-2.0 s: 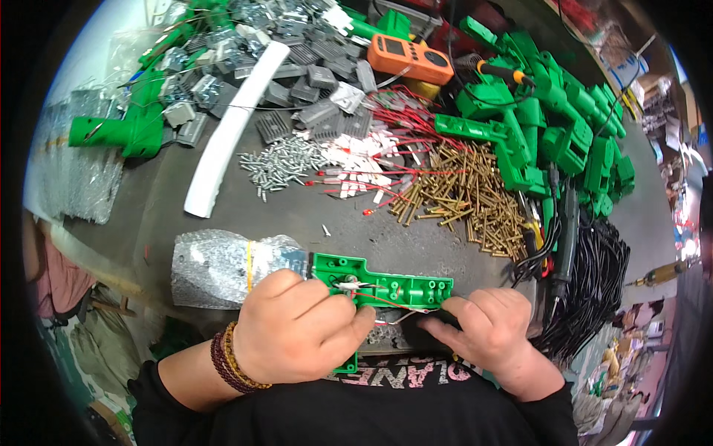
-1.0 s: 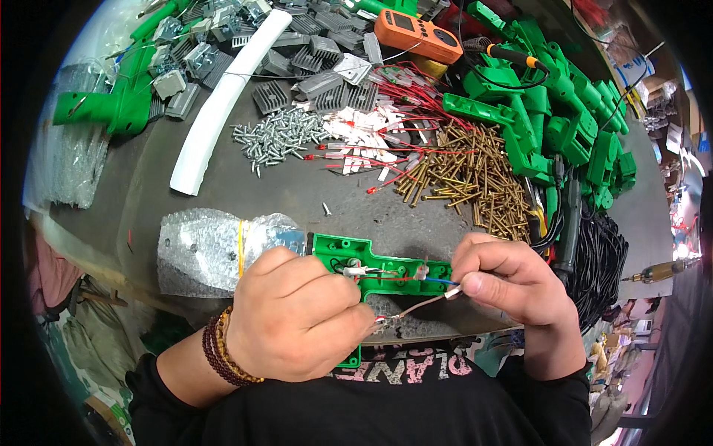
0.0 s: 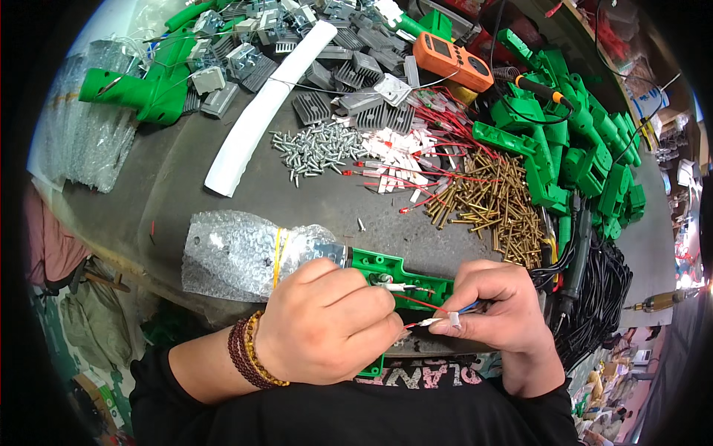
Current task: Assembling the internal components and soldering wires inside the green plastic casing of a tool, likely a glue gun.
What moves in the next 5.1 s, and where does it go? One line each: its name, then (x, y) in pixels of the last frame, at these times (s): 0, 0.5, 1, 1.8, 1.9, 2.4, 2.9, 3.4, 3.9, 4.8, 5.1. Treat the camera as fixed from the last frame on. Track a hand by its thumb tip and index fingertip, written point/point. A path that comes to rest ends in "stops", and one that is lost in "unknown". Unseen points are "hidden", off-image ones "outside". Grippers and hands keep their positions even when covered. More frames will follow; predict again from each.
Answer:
green tool casing with bubble-wrapped blade: (375, 268) (376, 266) (374, 268) (371, 281) (366, 281) (366, 270) (368, 271) (367, 282) (362, 290) (359, 285) (370, 286)
black power cord with blue and brown leads: (477, 306) (475, 304) (474, 305) (515, 305) (515, 305) (515, 305) (515, 305) (515, 305) (478, 321) (497, 303) (497, 303)
red indicator wire with white sleeve: (418, 302) (421, 300) (420, 300) (420, 265) (415, 268) (412, 263) (411, 263) (431, 270) stops
left hand: (384, 334)/(388, 326) (380, 332)/(382, 325) (380, 331)/(384, 323) (348, 311)/(353, 273) (335, 326)/(349, 270) (298, 303)/(340, 285) (302, 305)/(334, 295) (281, 310)/(340, 251) (281, 321)/(339, 284) (336, 352)/(314, 319) (292, 176)/(297, 151)
right hand: (436, 332)/(442, 314) (434, 326)/(437, 314) (433, 328)/(437, 314) (389, 356)/(375, 327) (375, 350)/(362, 316) (363, 330)/(364, 317) (358, 342)/(362, 330) (526, 301)/(549, 274) (482, 304)/(493, 286) (378, 356)/(367, 335) (387, 372)/(384, 359)

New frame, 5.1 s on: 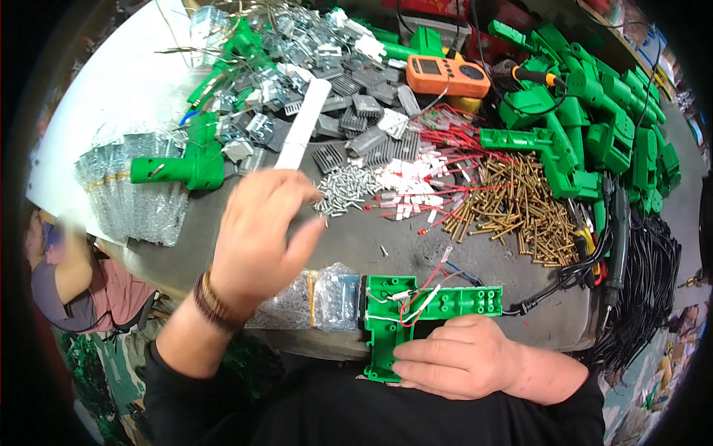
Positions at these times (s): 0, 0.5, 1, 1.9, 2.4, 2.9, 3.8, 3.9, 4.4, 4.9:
green tool casing with bubble-wrapped blade: (390, 303) (377, 305) (376, 299) (362, 281) (348, 275) (369, 281) (370, 277) (374, 275) (378, 276) (395, 273)
gray ribbed plastic insert: (328, 158) (315, 155) (357, 370) (359, 350) (360, 347) stops
left hand: (311, 223)/(308, 205) (296, 169)/(308, 143) (328, 363)/(358, 349) (350, 358)/(363, 323) (470, 358)/(474, 262) (253, 125)/(248, 114) (160, 22)/(167, 13) (138, 19)/(144, 10) (95, 50)/(102, 34) (387, 357)/(416, 348)
right hand: (411, 378)/(404, 366) (424, 374)/(421, 360) (411, 384)/(396, 375) (410, 373)/(390, 362) (412, 371)/(398, 356) (407, 377)/(395, 362) (407, 367)/(399, 356) (408, 365)/(399, 355) (417, 364)/(410, 355) (432, 378)/(413, 348)

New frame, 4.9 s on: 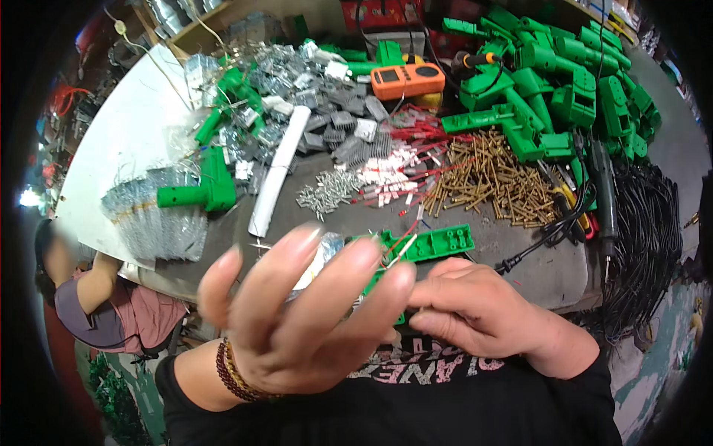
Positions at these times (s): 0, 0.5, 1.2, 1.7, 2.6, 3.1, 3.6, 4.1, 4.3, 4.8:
green tool casing with bubble-wrapped blade: (384, 248) (376, 255) (396, 284) (395, 283) (394, 275) (397, 273) (394, 272) (395, 268) stops
metal and white thermostat switch: hidden hidden hidden hidden hidden hidden hidden (440, 356) (444, 348) (430, 301)
left hand: (364, 291)/(375, 269) (361, 354)/(372, 338) (357, 321)/(341, 292) (356, 318)/(337, 296) (332, 232)/(327, 208) (373, 300)/(382, 285) (377, 311)/(384, 296) (395, 350)/(386, 337) (394, 349)/(387, 335) (389, 351)/(384, 336)
right hand: (415, 322)/(393, 293) (458, 363)/(422, 344) (490, 328)/(458, 301) (457, 319)/(435, 295) (426, 311)/(398, 283) (442, 314)/(421, 289) (425, 352)/(412, 334) (444, 380)/(434, 339) (452, 364)/(437, 327) (429, 329)/(422, 286)

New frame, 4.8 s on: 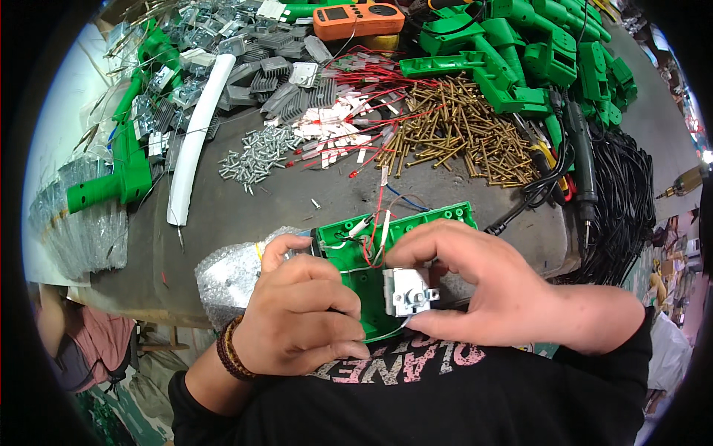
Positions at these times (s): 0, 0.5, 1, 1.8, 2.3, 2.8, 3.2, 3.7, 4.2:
metal and white thermostat switch: (409, 292) (372, 306) (377, 295) stops
black and yellow soldering iron: (437, 1) (437, 1) (437, 1) (437, 1) (437, 1) (437, 1) outside (527, 74) (528, 103)
left hand: (362, 355)/(353, 339) (363, 358)/(350, 333) (373, 350)/(354, 318) (382, 342)/(356, 306) (156, 230)/(161, 219) (305, 95)/(295, 79) (347, 42)/(333, 31) (306, 302)/(306, 281) (384, 329)/(367, 286)
right hand: (412, 327)/(396, 273) (393, 326)/(373, 303) (394, 313)/(391, 296) (390, 319)/(383, 304) (431, 300)/(415, 288) (489, 110)/(480, 94) (466, 14)/outside (605, 80)/(576, 56) (593, 97)/(567, 78)

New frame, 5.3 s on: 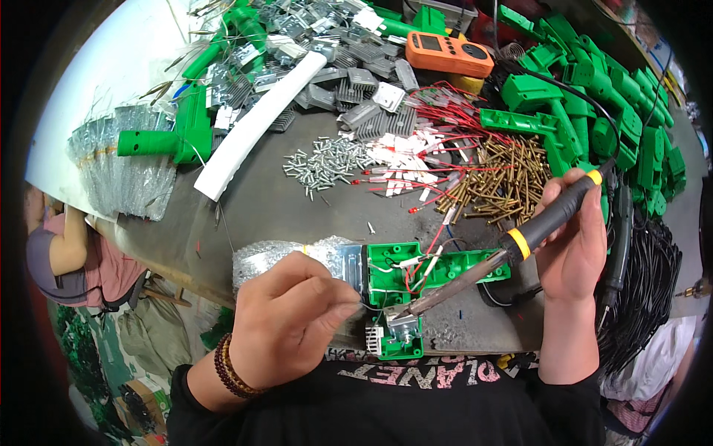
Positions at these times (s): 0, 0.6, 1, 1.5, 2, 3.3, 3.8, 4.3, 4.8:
black and yellow soldering iron: (513, 246) (502, 249) (501, 250) (500, 249) (506, 250) (506, 248) (505, 249) (503, 249) (558, 225)
thin solder wire: (370, 309) (380, 305) (387, 302) (392, 307) (282, 321) stops
left hand: (340, 306)/(345, 301) (357, 304)/(357, 295) (367, 307)/(365, 297) (364, 309)/(363, 301) (404, 270)/(407, 243) (381, 294)/(407, 267) (381, 296)/(410, 271) (379, 298)/(409, 273) (379, 298)/(408, 277)

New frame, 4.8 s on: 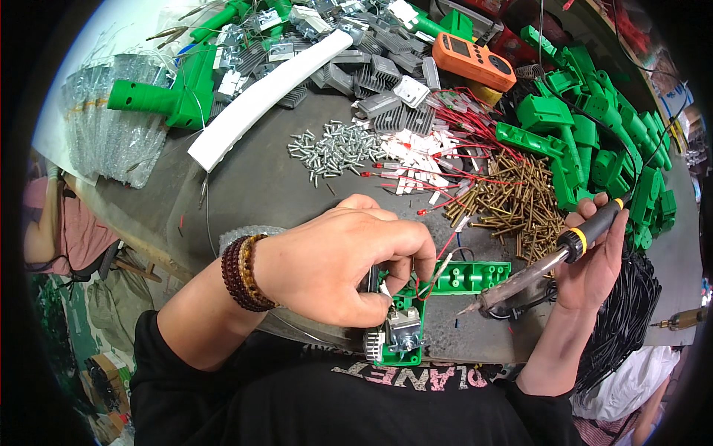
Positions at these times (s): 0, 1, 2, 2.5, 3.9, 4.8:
black and yellow soldering iron: (566, 248) (562, 250) (566, 254) (565, 252) (513, 267) (513, 265)
thin solder wire: (273, 318) (273, 318) (273, 318) (273, 318) (399, 308) (405, 308)
left hand: (381, 300)/(414, 281) (382, 301)/(415, 283) (384, 305)/(411, 291) (383, 311)/(409, 291) (364, 311)/(378, 302) (367, 307)/(379, 299)
right hand: (624, 213)/(599, 196) (625, 214)/(601, 200) (629, 218)/(606, 204) (629, 216)/(605, 201) (600, 233)/(568, 213) (600, 233)/(568, 208)

